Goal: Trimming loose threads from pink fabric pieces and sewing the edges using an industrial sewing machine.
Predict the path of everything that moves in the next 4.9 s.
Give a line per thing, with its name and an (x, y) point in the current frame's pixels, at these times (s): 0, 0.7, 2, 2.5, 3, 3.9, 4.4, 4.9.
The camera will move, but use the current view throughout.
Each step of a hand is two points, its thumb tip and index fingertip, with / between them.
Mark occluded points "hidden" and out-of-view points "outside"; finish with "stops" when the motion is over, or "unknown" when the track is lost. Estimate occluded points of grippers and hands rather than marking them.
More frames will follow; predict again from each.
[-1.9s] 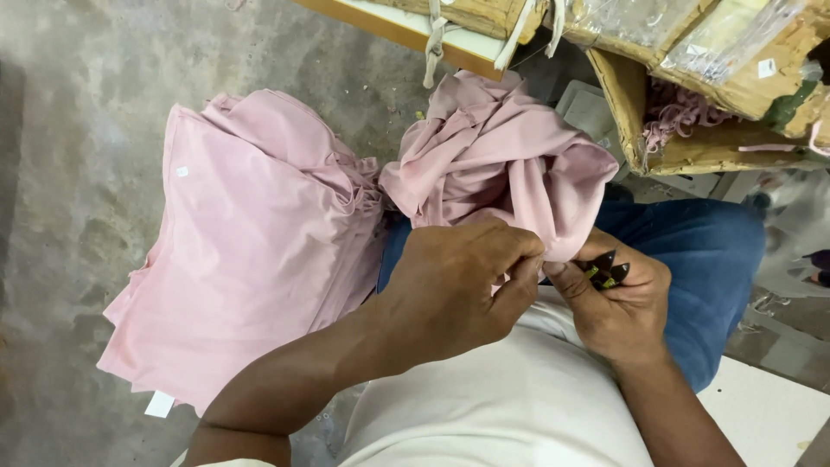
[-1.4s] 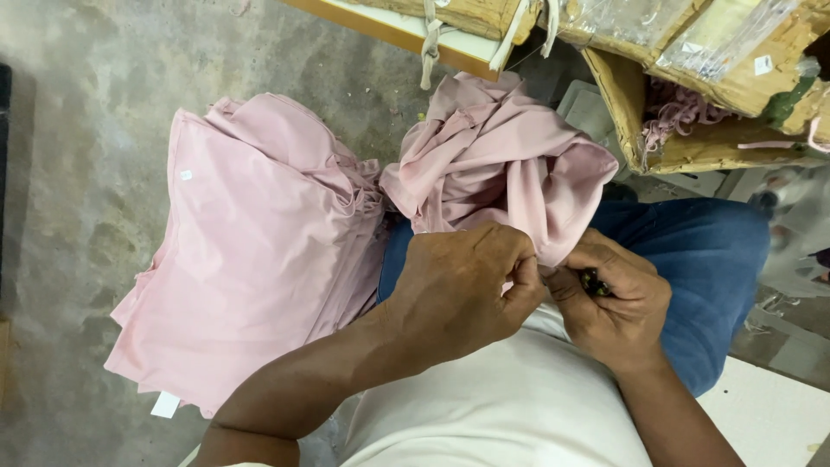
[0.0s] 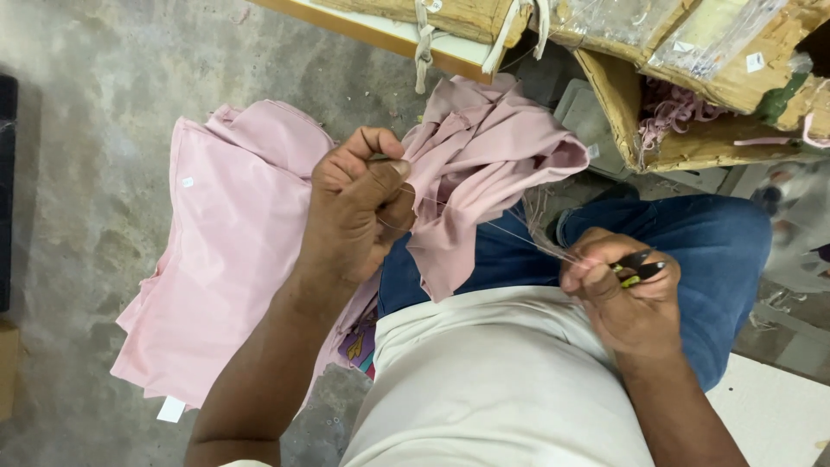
pink fabric garment: (486, 169) (479, 180) (452, 184) (477, 196) (456, 196) (473, 193) stops
black and yellow thread snips: (633, 270) (680, 280) hidden hidden (661, 261) (673, 254) (678, 256) (679, 260)
loose pink seam thread: (525, 239) (586, 256) (670, 249) (641, 292) (578, 238) (663, 234) stops
left hand: (405, 162)/(389, 161) (313, 144)/(287, 142) (394, 189)/(404, 196) (414, 224)/(417, 210) (329, 167)/(323, 172) (466, 291)/(459, 283) (431, 255)/(424, 268) (451, 286)/(437, 288)
right hand: (585, 270)/(578, 271) (648, 281)/(639, 282) unknown

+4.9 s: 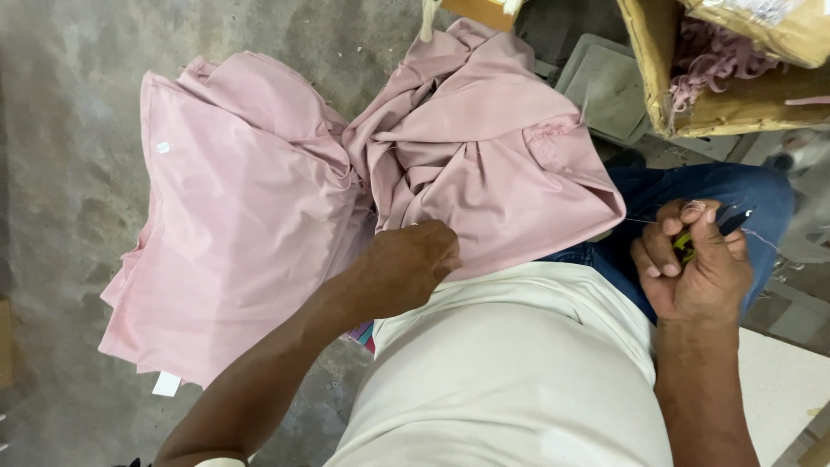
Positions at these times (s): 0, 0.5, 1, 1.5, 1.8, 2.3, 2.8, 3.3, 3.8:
pink fabric garment: (482, 162) (470, 152) (491, 163) (510, 158) (497, 141) (481, 147) (473, 147) stops
black and yellow thread snips: (707, 233) (700, 229) (716, 238) (822, 241) (826, 246) (804, 222) (659, 250) (640, 238) (626, 241)
loose pink seam thread: (694, 208) (686, 203) (695, 222) (759, 231) (760, 237) (665, 230) (715, 208) stops
left hand: (456, 260)/(441, 263) (386, 195)/(398, 218) (150, 155)/(122, 145) (428, 186)/(441, 180) (655, 222)/(659, 221) (576, 222)/(571, 233) (582, 239)/(588, 246) (554, 200)/(563, 206) (560, 199)/(567, 208)
right hand: (702, 214)/(691, 221) (696, 206)/(687, 215) (701, 223)/(688, 235) (784, 234)/(756, 249) (790, 241)/(760, 258) (761, 215)/(742, 232) (611, 240)/(622, 227) (601, 232)/(601, 240) (592, 222)/(595, 235)

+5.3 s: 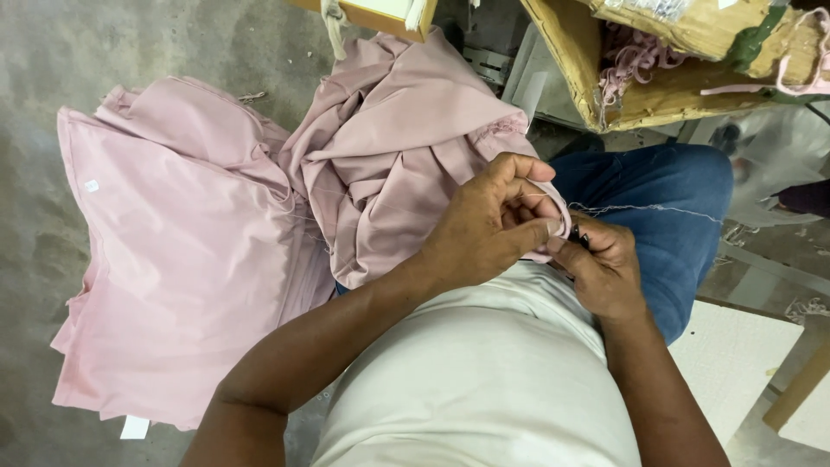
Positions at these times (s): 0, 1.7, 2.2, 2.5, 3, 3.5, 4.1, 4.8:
pink fabric garment: (409, 156) (413, 160) (409, 171) (411, 170) (396, 145) (394, 138) (390, 148) (394, 148)
black and yellow thread snips: (578, 239) hidden hidden hidden (561, 259) (590, 225) (587, 228) (580, 236)
loose pink seam thread: (642, 208) (608, 215) (608, 274) (627, 261) (653, 243) (699, 247) stops
left hand: (551, 226)/(550, 177) (371, 227)/(339, 228) (159, 161)/(116, 188) (284, 242)/(289, 236) (430, 231)/(439, 211) (492, 175)/(484, 172) (529, 229)/(535, 207) (523, 214)/(530, 223)

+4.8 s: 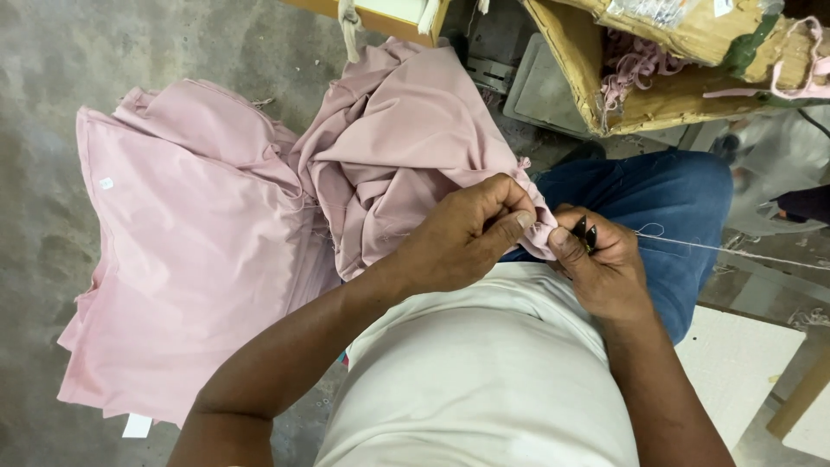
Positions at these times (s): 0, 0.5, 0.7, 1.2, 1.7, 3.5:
pink fabric garment: (402, 149) (402, 148) (406, 149) (404, 147) (406, 147) (432, 186)
black and yellow thread snips: (584, 236) (579, 236) (576, 238) (570, 240) (583, 257) hidden
left hand: (528, 211)/(535, 220) (515, 222)/(506, 233) (508, 218)/(516, 208) (509, 216)/(485, 227) (467, 212)/(447, 227) (198, 110)/(190, 149)
right hand: (552, 229)/(545, 246) (544, 228)/(540, 243) (540, 232)/(536, 244) (536, 232)/(530, 245) (545, 245)/(546, 264) (601, 261)/(632, 288)

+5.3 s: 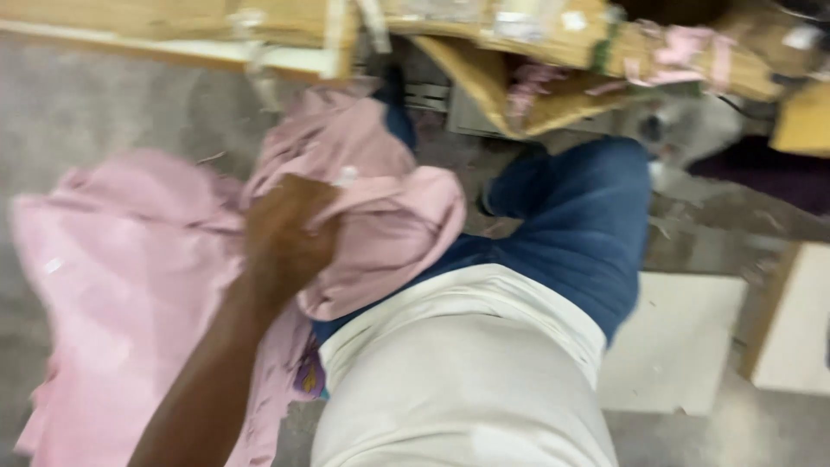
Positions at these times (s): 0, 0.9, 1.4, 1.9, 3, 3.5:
pink fabric garment: (363, 208) (403, 206) (405, 187) (418, 207) (446, 223) (446, 223)
left hand: (346, 203)/(343, 193) (459, 255)/(460, 252) (393, 191)/(391, 170) (421, 159)/(420, 130) outside unknown

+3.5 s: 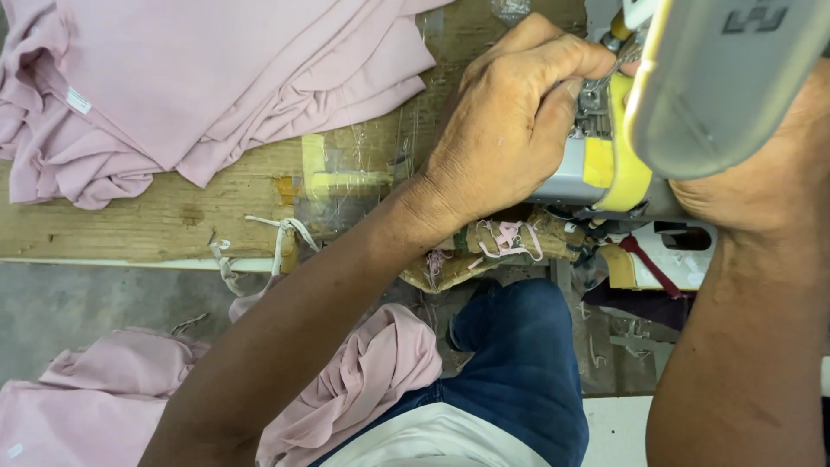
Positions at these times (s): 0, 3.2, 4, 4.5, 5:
sewing machine thread: hidden hidden hidden (624, 144) (608, 95)

